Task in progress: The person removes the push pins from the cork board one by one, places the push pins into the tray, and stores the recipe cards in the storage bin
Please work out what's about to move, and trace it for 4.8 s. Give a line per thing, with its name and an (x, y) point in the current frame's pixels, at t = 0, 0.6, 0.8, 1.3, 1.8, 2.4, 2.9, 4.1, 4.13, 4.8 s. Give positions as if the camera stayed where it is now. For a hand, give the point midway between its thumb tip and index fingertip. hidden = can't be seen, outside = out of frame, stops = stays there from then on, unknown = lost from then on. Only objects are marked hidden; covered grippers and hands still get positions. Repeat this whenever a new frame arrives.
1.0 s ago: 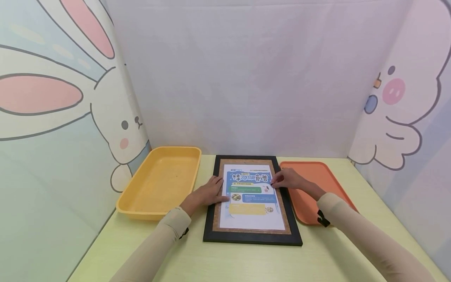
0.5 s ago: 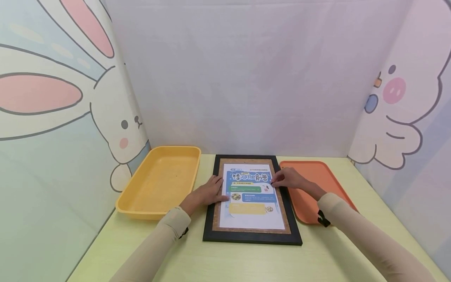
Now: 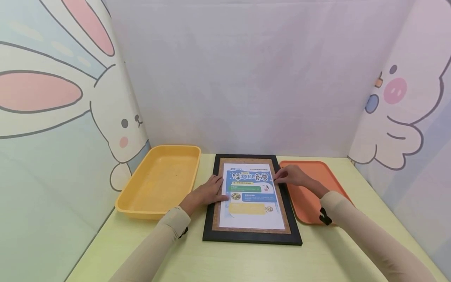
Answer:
small push pin: (273, 181) (282, 176) (283, 176) (286, 175) (286, 176) (286, 177) (285, 175) hidden hidden hidden
right hand: (277, 183) (285, 179) (286, 179) (289, 178) (289, 178) (289, 178) (288, 178) (279, 185) stops

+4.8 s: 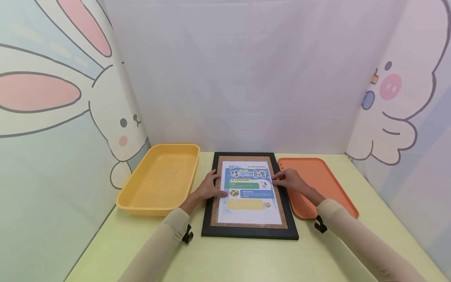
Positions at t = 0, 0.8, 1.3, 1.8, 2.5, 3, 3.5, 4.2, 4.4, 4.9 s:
laminated recipe card: (248, 190) (248, 189) (248, 188) (248, 188) (243, 181) (226, 172) (193, 169) (173, 171) (169, 172) (162, 175)
left hand: (224, 185) (220, 181) (219, 179) (219, 179) (213, 172) (195, 163) (162, 162) (144, 162) (140, 162) (130, 163)
right hand: (274, 182) (274, 182) (274, 183) (274, 182) (275, 176) (277, 173) (277, 174) (276, 175) stops

